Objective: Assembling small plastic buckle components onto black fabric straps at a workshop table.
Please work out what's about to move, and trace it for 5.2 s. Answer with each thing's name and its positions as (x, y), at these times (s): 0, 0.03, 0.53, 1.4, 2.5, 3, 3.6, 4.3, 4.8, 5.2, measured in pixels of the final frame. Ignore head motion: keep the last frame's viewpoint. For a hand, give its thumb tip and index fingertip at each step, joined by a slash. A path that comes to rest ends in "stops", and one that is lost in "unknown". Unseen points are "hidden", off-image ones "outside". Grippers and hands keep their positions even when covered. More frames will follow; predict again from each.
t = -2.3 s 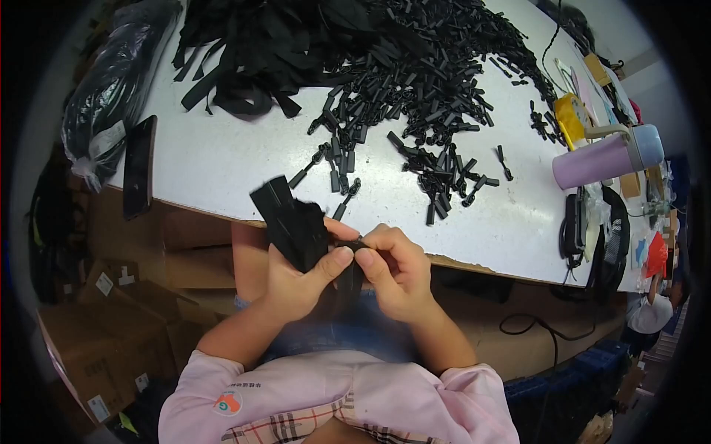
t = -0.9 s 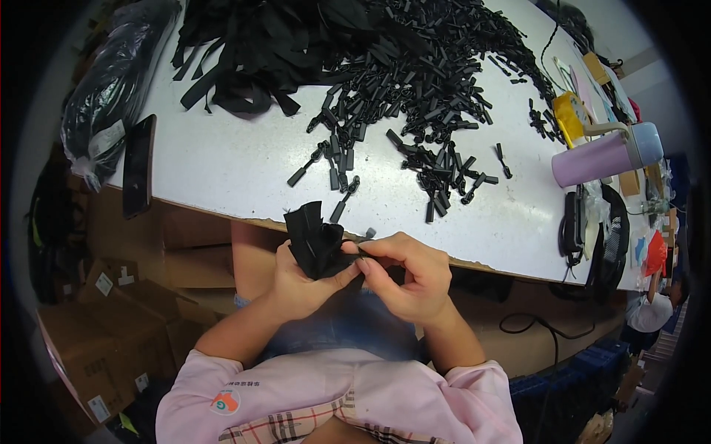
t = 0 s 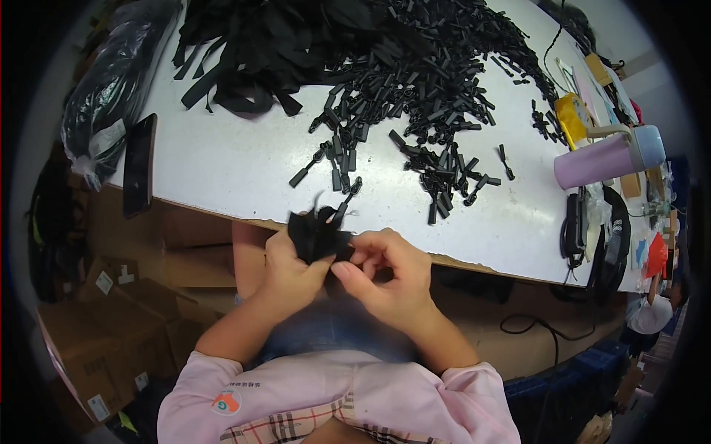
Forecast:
bundle of black fabric straps: (318, 238) (324, 240) (307, 234) (302, 230) (311, 225) (315, 225) (320, 228) (325, 235) (330, 236) (307, 234)
black zipper slider: hidden hidden hidden hidden hidden (432, 206) (417, 211) (366, 238) (364, 231) (361, 233)
left hand: (339, 246)/(330, 230) (341, 250)/(332, 233) (347, 256)/(348, 250) (340, 246)/(334, 236) (345, 244)/(349, 234) (352, 248)/(351, 232) (353, 250)/(354, 238) (362, 254)/(360, 242) (361, 253)/(359, 241) (353, 248)/(352, 226)
right hand: (338, 262)/(351, 256) (340, 261)/(351, 254) (363, 253)/(358, 249) (433, 202)/(441, 191) (406, 207)/(417, 198) (430, 215)/(439, 202) (418, 221)/(423, 213) (384, 250)/(384, 219) (379, 252)/(374, 214) (364, 253)/(370, 240)

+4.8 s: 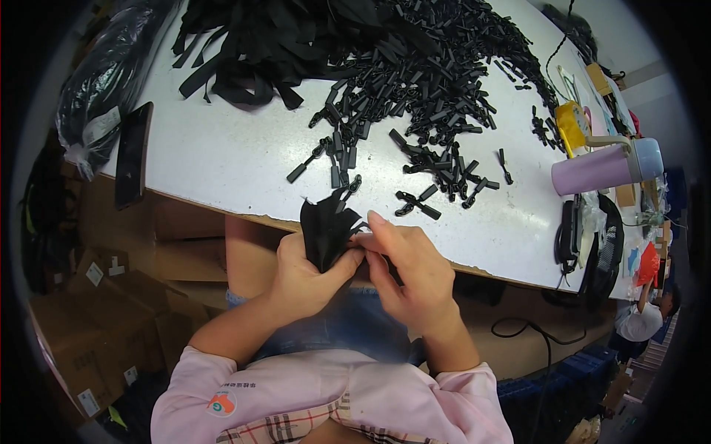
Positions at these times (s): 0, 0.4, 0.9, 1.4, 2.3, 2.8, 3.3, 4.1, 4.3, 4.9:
bundle of black fabric straps: (327, 234) (303, 232) (310, 229) (310, 235) (301, 211) (301, 226) (300, 238) (319, 232) (316, 230) (303, 231)
black zipper slider: (419, 205) (419, 205) (419, 205) (419, 205) (419, 205) (419, 205) (419, 205) (363, 226) (363, 225) (358, 230)
left hand: (357, 253)/(356, 240) (350, 247)/(350, 225) (353, 257)/(359, 240) (351, 253)/(357, 231) (328, 226)/(335, 232) (341, 259)/(336, 244) (345, 264)/(344, 247) (363, 255)/(363, 246) (359, 255)/(357, 246) (351, 245)/(352, 230)
right hand: (376, 252)/(374, 214) (361, 253)/(368, 240) (374, 262)/(375, 259) (363, 256)/(365, 255) (325, 285)/(337, 271) (361, 258)/(360, 261) (365, 254)/(363, 250) (376, 247)/(381, 237) (377, 249)/(379, 240) (368, 247)/(370, 239)

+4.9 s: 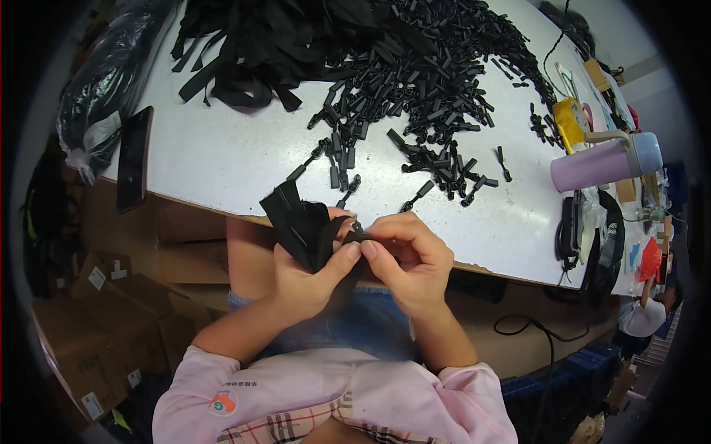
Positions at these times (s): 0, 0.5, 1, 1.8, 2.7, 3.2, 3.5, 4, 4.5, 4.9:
bundle of black fabric straps: (303, 231) (303, 222) (311, 226) (302, 219) (324, 239) (306, 252) (277, 229) (310, 229) (312, 275) (324, 231)
left hand: (351, 244)/(352, 229) (348, 248)/(351, 228) (358, 255)/(360, 241) (345, 250)/(349, 232) (354, 264)/(354, 256) (350, 271)/(343, 255) (323, 237)/(320, 237) (332, 252)/(342, 248) (357, 272)/(360, 260) (351, 249)/(350, 240)
right hand: (367, 246)/(370, 237) (370, 248)/(373, 241) (372, 252)/(373, 254) (361, 259)/(362, 254) (364, 261)/(363, 248) (364, 272)/(362, 255) (329, 294)/(341, 291) (378, 248)/(378, 239) (365, 272)/(368, 274) (399, 218)/(404, 207)

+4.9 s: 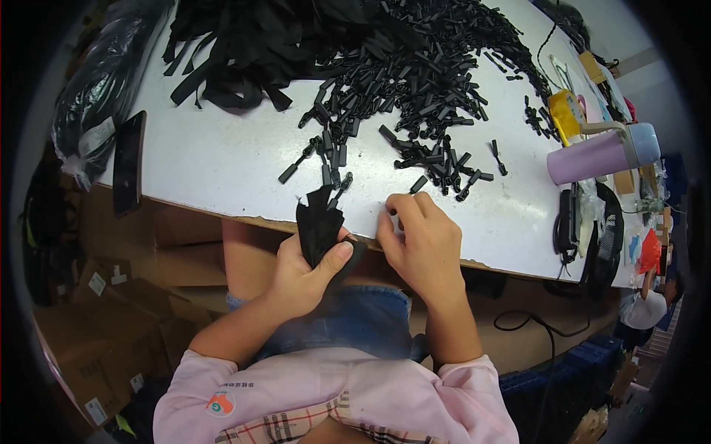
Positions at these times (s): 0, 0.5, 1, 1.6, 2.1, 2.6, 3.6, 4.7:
bundle of black fabric straps: (319, 230) (316, 226) (312, 226) (323, 231) (301, 235) (307, 230) (282, 209) (295, 287)
black zipper slider: (410, 193) (401, 188) (405, 187) (365, 219) (357, 229) (359, 241) hidden hidden
left hand: (346, 247)/(345, 238) (352, 246)/(349, 237) (348, 244)/(345, 236) (357, 249)/(354, 241) (348, 245)/(346, 220) (353, 247)/(357, 232) (314, 219)/(322, 226) (352, 270)/(348, 259)
right hand: (395, 215)/(399, 204) (395, 223)/(393, 214) (388, 215)/(391, 207) (376, 243)/(373, 237) (362, 249)/(365, 242) (362, 245)/(361, 248) (322, 297)/(338, 290) (360, 253)/(361, 259)

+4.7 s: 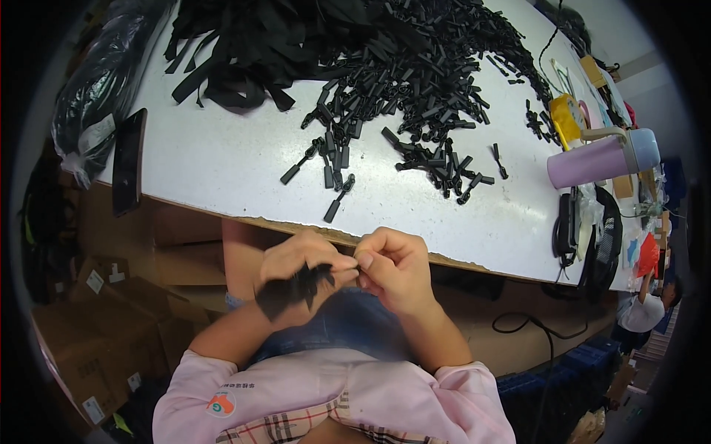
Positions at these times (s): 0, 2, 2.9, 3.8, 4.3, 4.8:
bundle of black fabric straps: (295, 289) (298, 230) (303, 241) (312, 239) (293, 258) (315, 227)
black zipper slider: (412, 165) (362, 246) hidden (355, 240) hidden hidden
left hand: (352, 272)/(348, 261) (351, 252)/(356, 240) (349, 255)/(350, 234) (350, 262)/(352, 255) (347, 261)/(341, 256) (330, 255)/(335, 262)
right hand: (360, 255)/(360, 261) (366, 251)/(368, 250) (362, 258)/(359, 256) (360, 257)/(362, 244) (360, 266)/(360, 254) (329, 270)/(333, 248)

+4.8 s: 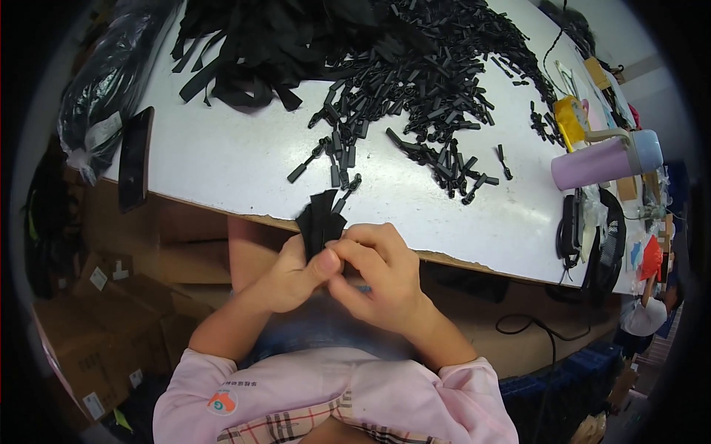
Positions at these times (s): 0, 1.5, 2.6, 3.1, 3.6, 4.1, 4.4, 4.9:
bundle of black fabric straps: (321, 225) (324, 224) (313, 233) (304, 234) (309, 230) (316, 243) (302, 245) (305, 249)
black zipper slider: hidden (451, 186) (367, 220) (369, 237) (369, 241) (364, 240) stops
left hand: (336, 253)/(341, 260) (359, 248)/(356, 237) (360, 249)/(358, 227) (358, 252)/(356, 232) (359, 249)/(364, 235) (361, 257)/(363, 239) (356, 260)/(354, 249) (354, 262)/(350, 255)
right hand: (335, 268)/(339, 246) (451, 221)/(451, 207) (378, 246)/(385, 233) (373, 253)/(376, 244) (374, 250)/(374, 244) (372, 255)/(366, 254) (364, 264)/(368, 258) (364, 269)/(369, 254)

